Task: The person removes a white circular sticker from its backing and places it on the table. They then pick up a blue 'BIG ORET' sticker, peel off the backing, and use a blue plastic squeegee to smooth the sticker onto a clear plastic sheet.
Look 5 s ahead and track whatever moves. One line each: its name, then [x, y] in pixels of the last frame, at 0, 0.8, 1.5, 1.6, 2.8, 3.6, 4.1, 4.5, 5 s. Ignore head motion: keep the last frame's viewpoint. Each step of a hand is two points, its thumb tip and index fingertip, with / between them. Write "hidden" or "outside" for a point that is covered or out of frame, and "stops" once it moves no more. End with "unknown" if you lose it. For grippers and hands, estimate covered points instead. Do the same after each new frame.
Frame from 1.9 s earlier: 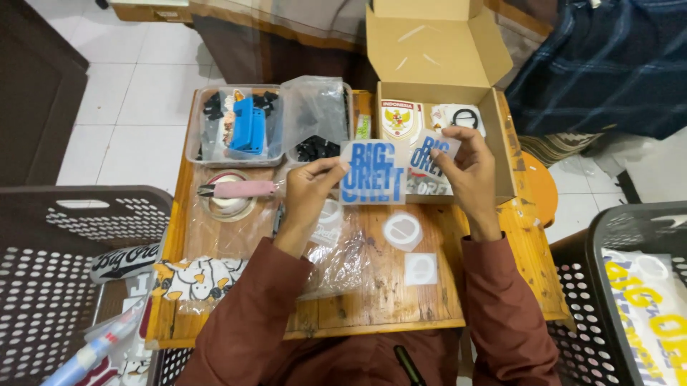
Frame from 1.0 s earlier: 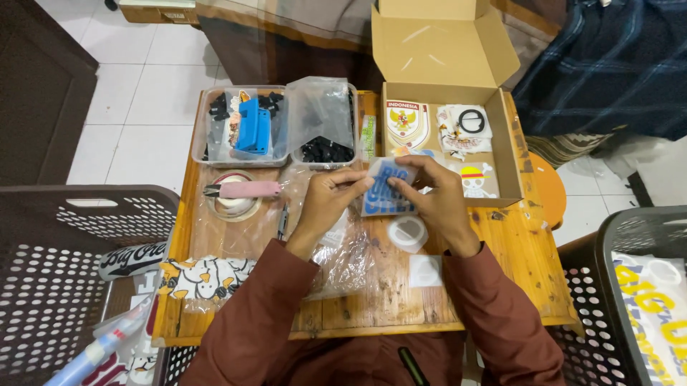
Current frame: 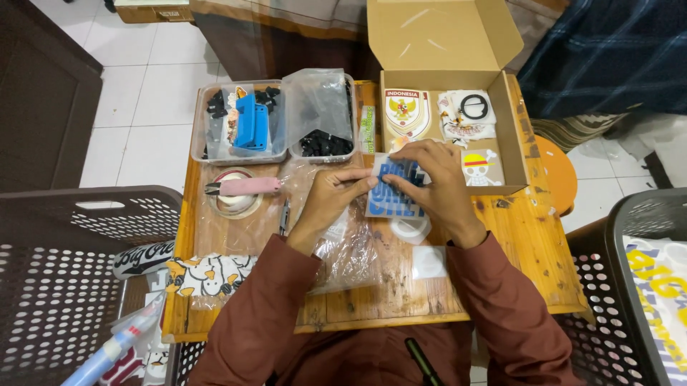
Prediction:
large blue BIG ORET sticker: [394, 189] [390, 204] [389, 193] [390, 193] [384, 185] [387, 200] [382, 195] [378, 185] [366, 198]
small blue BIG ORET sticker: [398, 178] [399, 194] [396, 185] [396, 185] [397, 178] [398, 189] [392, 186] [386, 175] [387, 171]
left hand: [379, 182]/[382, 172] [379, 185]/[381, 174] [379, 177]/[378, 162] [380, 178]/[378, 163] [366, 169]/[367, 157] [377, 180]/[376, 172] [371, 177]/[371, 169] [363, 167]/[363, 159] [365, 165]/[363, 165]
right hand: [387, 176]/[392, 155] [391, 180]/[391, 171] [390, 178]/[393, 171] [390, 179]/[392, 171] [401, 336]/[401, 340] [412, 356]/[413, 357] unknown

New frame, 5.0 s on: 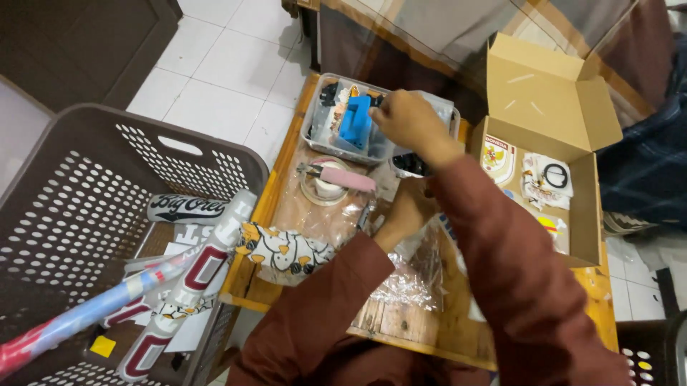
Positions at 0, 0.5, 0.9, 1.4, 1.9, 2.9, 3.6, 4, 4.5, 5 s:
large blue BIG ORET sticker: [448, 225] [460, 218] [470, 211] [473, 231] [473, 232] [470, 213] [466, 209] [465, 210] [463, 206] [459, 205]
small blue BIG ORET sticker: [485, 208] [483, 205] [482, 203] [488, 224] [490, 226] [482, 203] [478, 199] [477, 200] [475, 197] [471, 201]
blue hole punch: [356, 120] [360, 103] [526, 86] [536, 184] [541, 193] [522, 224] [518, 216] [516, 218] [512, 215] [525, 206]
left hand: [459, 195]/[456, 194] [448, 198]/[424, 205] [460, 191]/[460, 185] [469, 207]/[471, 201] [471, 209]/[473, 204] [471, 197]/[478, 180] [475, 203]/[471, 168] [472, 205]/[475, 175] [473, 200]/[465, 159] [474, 190]/[458, 207]
right hand: [373, 115]/[386, 127] [364, 86]/[373, 99] [549, 62]/[555, 63] [547, 176]/[525, 155] [528, 183]/[516, 164] [505, 245]/[483, 214] [501, 238]/[484, 200] [499, 241]/[479, 203] [495, 235]/[477, 198] [507, 214]/[491, 178]

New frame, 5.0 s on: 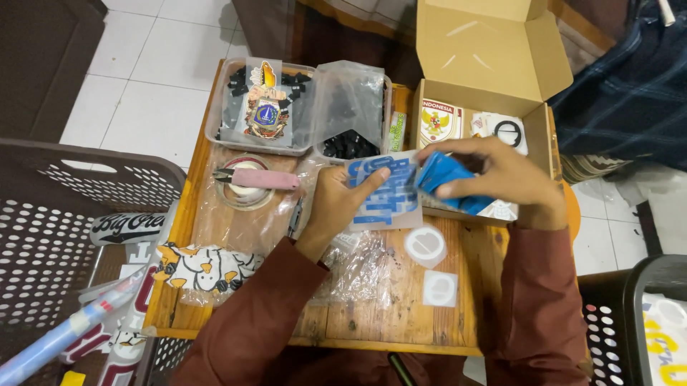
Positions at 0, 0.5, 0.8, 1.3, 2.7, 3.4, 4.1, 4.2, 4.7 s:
large blue BIG ORET sticker: [382, 192] [387, 200] [386, 200] [387, 200] [393, 212] [385, 195] [399, 216] stops
small blue BIG ORET sticker: [395, 186] [405, 197] [405, 196] [404, 196] [411, 210] [404, 189] [417, 215] stops
blue hole punch: [455, 182] [475, 159] [469, 160] [450, 166] [462, 186] [472, 239] [461, 248] stops
left hand: [396, 172]/[383, 195] [404, 184]/[387, 205] [401, 184]/[388, 201] [399, 185]/[381, 209] [404, 198]/[387, 212] [392, 179]/[393, 178] [413, 204]/[406, 218] stops
right hand: [437, 193]/[421, 153] [480, 108]/[448, 124] [461, 127]/[433, 126] [449, 165]/[430, 132] [447, 199]/[437, 148] [467, 230]/[449, 208] [436, 206]/[439, 231] [436, 209]/[437, 232] [432, 214]/[444, 236]

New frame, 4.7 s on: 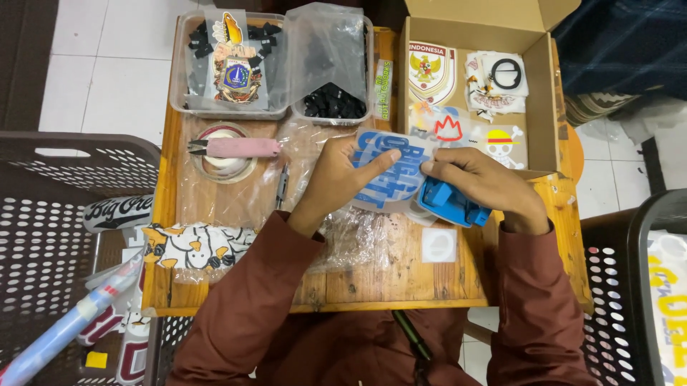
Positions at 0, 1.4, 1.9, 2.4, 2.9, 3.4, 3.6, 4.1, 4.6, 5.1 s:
blue hole punch: [453, 202] [455, 202] [455, 202] [454, 201] [454, 201] [454, 202] [454, 202] [520, 208] [503, 217] [507, 224]
left hand: [399, 156]/[397, 169] [395, 143]/[390, 170] [384, 131]/[379, 178] [383, 130]/[370, 178] [401, 147]/[377, 178] [400, 146]/[381, 176] [399, 149]/[389, 170] [386, 144]/[394, 125] stops
right hand: [422, 167]/[437, 190] [418, 168]/[431, 190] [421, 169]/[428, 189] [422, 170]/[423, 188] [418, 168]/[423, 188] [418, 171]/[420, 187] [418, 172]/[416, 185] [502, 166]/[499, 165] [466, 197]/[481, 198] [485, 178]/[494, 176]

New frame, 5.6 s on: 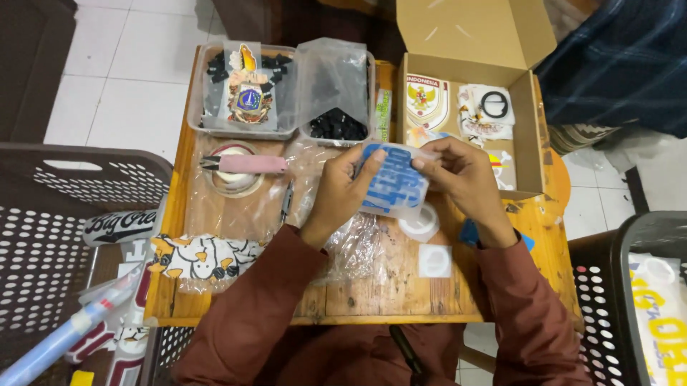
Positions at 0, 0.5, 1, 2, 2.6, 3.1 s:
left hand: [386, 154]/[390, 170] [381, 145]/[385, 174] [385, 152]/[389, 168] [380, 146]/[389, 168] [379, 149]/[388, 169] [377, 155]/[388, 149]

